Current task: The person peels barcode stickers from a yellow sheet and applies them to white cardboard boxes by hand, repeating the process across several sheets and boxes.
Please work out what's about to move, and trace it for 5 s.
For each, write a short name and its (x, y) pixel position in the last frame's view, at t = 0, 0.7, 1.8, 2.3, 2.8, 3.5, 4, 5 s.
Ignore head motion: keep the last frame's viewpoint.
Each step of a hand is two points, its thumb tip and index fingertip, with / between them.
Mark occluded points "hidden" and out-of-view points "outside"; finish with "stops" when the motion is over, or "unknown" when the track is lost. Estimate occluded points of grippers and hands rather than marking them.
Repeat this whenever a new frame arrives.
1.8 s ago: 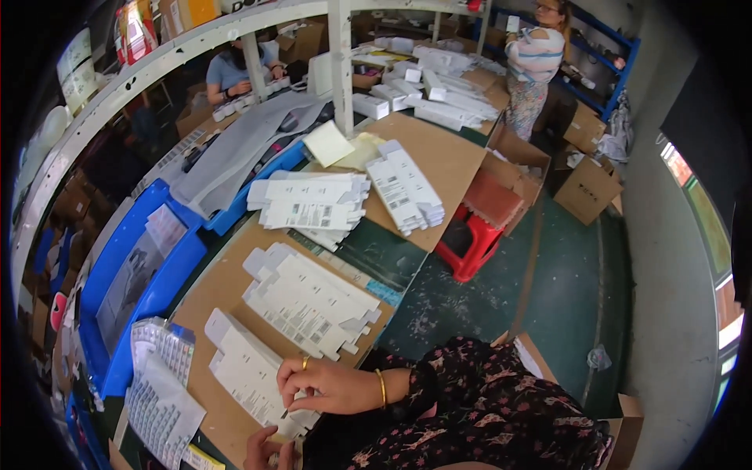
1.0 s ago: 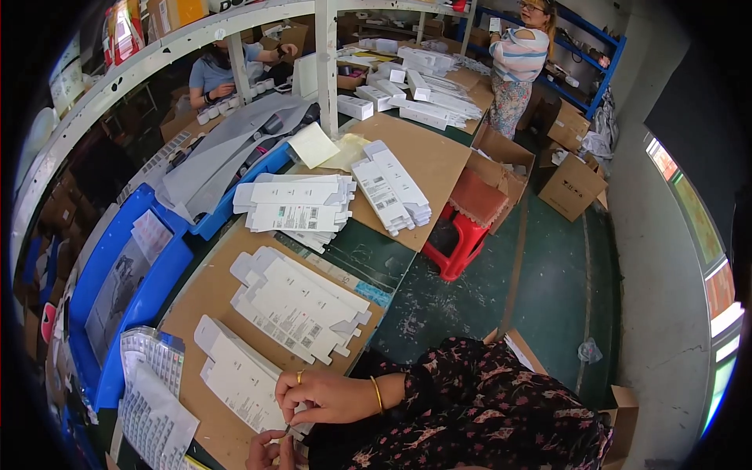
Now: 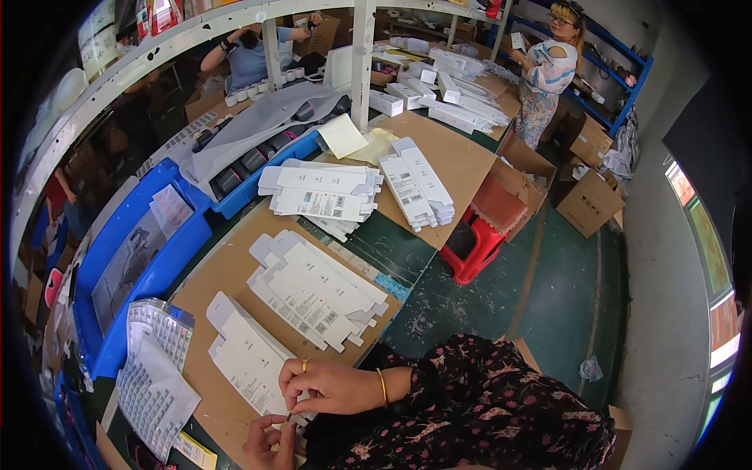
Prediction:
small barcode sticker: (289, 417) (305, 406) (309, 360) (291, 390) (293, 410) (291, 393) stops
left hand: (288, 425)/(282, 418) (299, 421)/(289, 415) (235, 423)/(230, 417) (286, 410)/(281, 408) (283, 425)/(281, 424) (299, 417)/(274, 410) stops
right hand: (298, 413)/(301, 407) (305, 406)/(300, 402) (313, 363)/(307, 358) (297, 389)/(292, 385) (294, 406)/(283, 399) (291, 390)/(288, 387) stops

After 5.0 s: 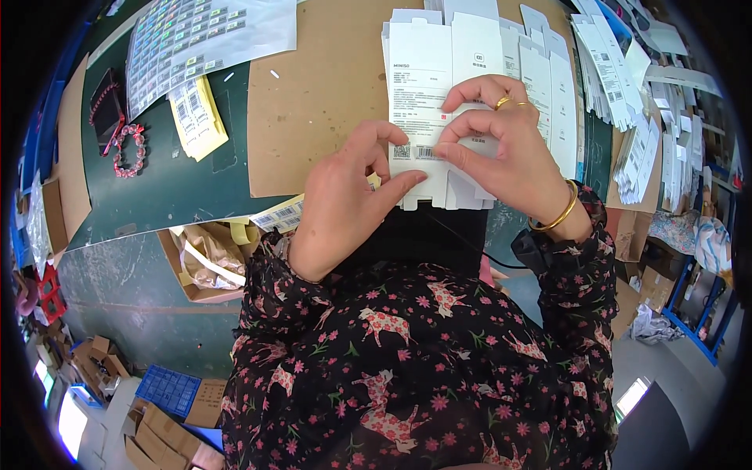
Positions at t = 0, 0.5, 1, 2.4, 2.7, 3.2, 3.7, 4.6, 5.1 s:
flat white cardboard box: (445, 103) (445, 103) (445, 103) (445, 103) (445, 103) (445, 103) (445, 103) (438, 89) (515, 92)
small barcode sticker: (427, 152) (425, 152) (425, 150) (422, 154) (420, 142) (400, 152) (408, 144) (420, 142) (521, 160)
left hand: (416, 177)/(395, 142) (415, 177)/(394, 143) (413, 175)/(396, 141) (409, 160)/(393, 145) (403, 150)/(391, 136) (394, 160)/(383, 148) (386, 149)/(368, 118) (388, 141)/(374, 98) (386, 150)/(386, 118)
right hand: (446, 151)/(450, 145) (445, 150)/(448, 146) (444, 147)/(448, 144) (442, 153)/(446, 149) (440, 149)/(449, 146) (417, 156)/(434, 136) (419, 138)/(465, 70) (471, 142)/(497, 94) (563, 149)/(572, 120)

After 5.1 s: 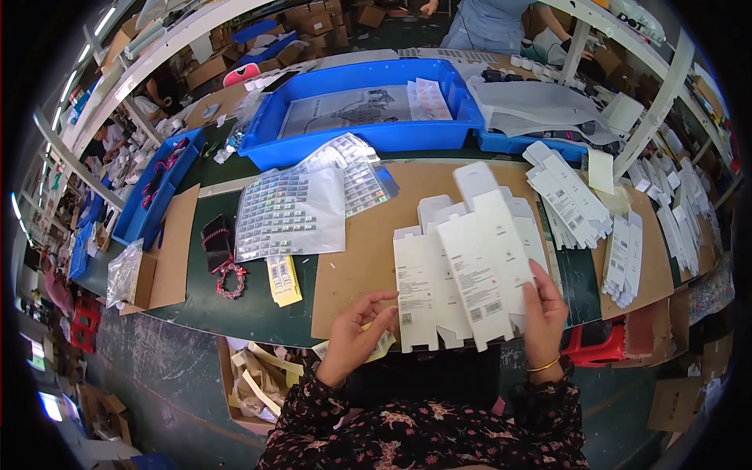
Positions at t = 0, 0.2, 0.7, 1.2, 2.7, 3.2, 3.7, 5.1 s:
flat white cardboard box: (486, 258) (524, 265) (517, 262) stops
small barcode sticker: (492, 307) (523, 302) (509, 301) stops
small barcode sticker: hidden hidden (385, 350) (400, 342) (426, 314) stops
left hand: (392, 311)/(394, 293) (374, 312)/(380, 295) (359, 317)/(372, 289) (387, 328)/(387, 323) (415, 343)/(413, 334) (415, 342)/(414, 334) unknown
right hand: (525, 287)/(530, 262) (553, 282)/(558, 264) (410, 344)/(406, 322) (413, 342)/(407, 329) (436, 311)/(437, 308) (437, 312)/(439, 307) (436, 311)/(438, 306) (428, 312)/(438, 290)

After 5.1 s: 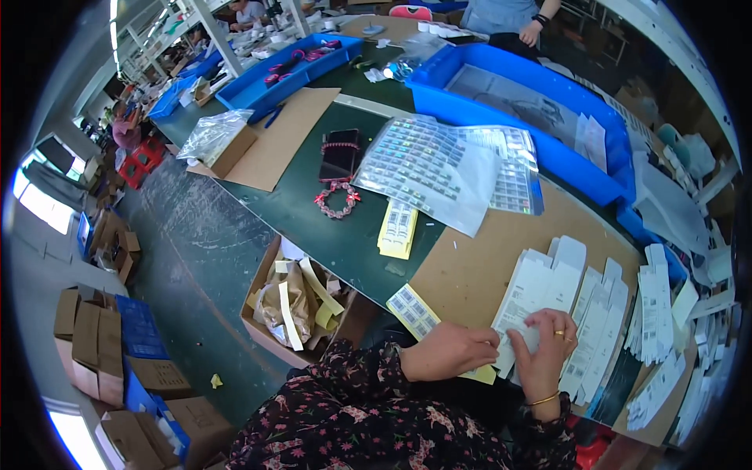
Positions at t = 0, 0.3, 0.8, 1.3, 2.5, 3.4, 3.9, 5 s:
flat white cardboard box: (536, 308) (536, 308) (536, 308) (531, 316) (532, 311) (597, 337) (600, 347) (600, 347)
yellow barcode sticker sheet: (429, 329) (430, 325) (427, 327) (420, 335) (423, 334) (445, 339) (449, 339) (486, 344)
small barcode sticker: (505, 342) (507, 343) (510, 344) (513, 346) (510, 340) (570, 358) (587, 374) (587, 374)
left hand: (486, 362)/(493, 356) (488, 359)/(492, 352) (488, 357)/(491, 347) (490, 345)/(498, 315) (494, 339)/(500, 304) (463, 318)/(474, 299) (468, 313)/(485, 289) (499, 291)/(512, 303)
right hand: (509, 339)/(531, 325) (508, 338)/(531, 320) (529, 334)/(555, 310) (545, 349)/(560, 332) (550, 345)/(559, 327) (599, 373)/(609, 363) (512, 363)/(533, 344) (518, 362)/(521, 352)

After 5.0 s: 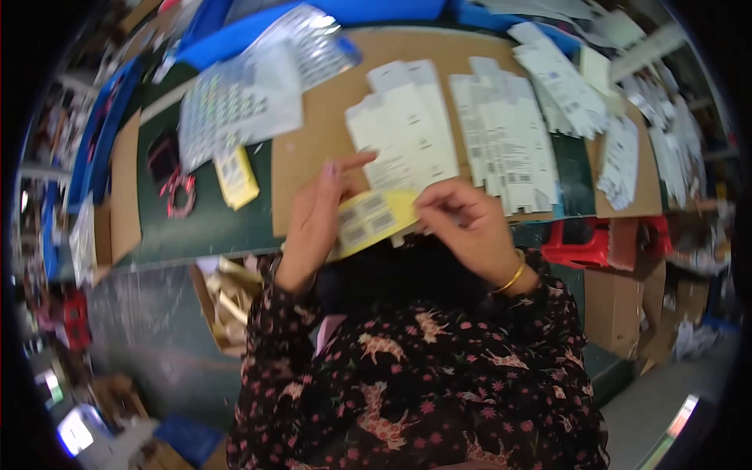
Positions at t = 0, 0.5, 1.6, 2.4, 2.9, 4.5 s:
yellow barcode sticker sheet: (368, 222) (357, 227) (369, 245) (366, 240) (343, 261) (341, 260)
small barcode sticker: hidden (376, 222) (425, 163) (408, 181) (399, 206) (400, 206)
left hand: (332, 165)/(366, 165) (366, 208)/(366, 196) (374, 222)/(363, 195) (372, 232)/(367, 214) (388, 244)/(386, 232) (389, 240)/(390, 228)
right hand: (419, 215)/(414, 203) (415, 210)/(412, 198) (438, 172)/(439, 162) (422, 183)/(422, 175) (412, 201)/(415, 194) (411, 201)/(414, 196)

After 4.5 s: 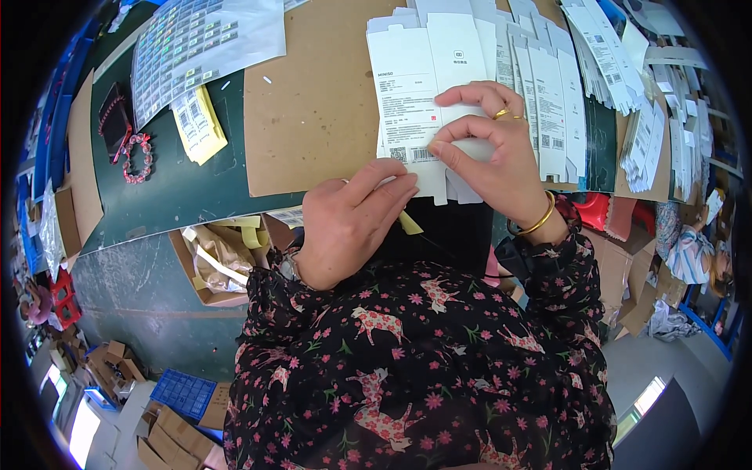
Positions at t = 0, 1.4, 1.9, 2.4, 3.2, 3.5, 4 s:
flat white cardboard box: (430, 106) (430, 106) (430, 106) (430, 106) (447, 103) (454, 96) (552, 105)
yellow barcode sticker sheet: (343, 217) (343, 217) (340, 217) (340, 218) (371, 202) (386, 202) (380, 191)
left hand: (405, 195)/(409, 181) (405, 195)/(409, 181) (404, 195)/(409, 181) (405, 195)/(409, 183) (394, 175)/(384, 131) (391, 172)/(384, 132) (371, 164)/(362, 118)
right hand: (438, 149)/(443, 144) (437, 149)/(442, 148) (433, 152)/(443, 148) (423, 148)/(440, 120) (483, 146)/(495, 126) (497, 146)/(497, 131) (540, 163)/(545, 150)

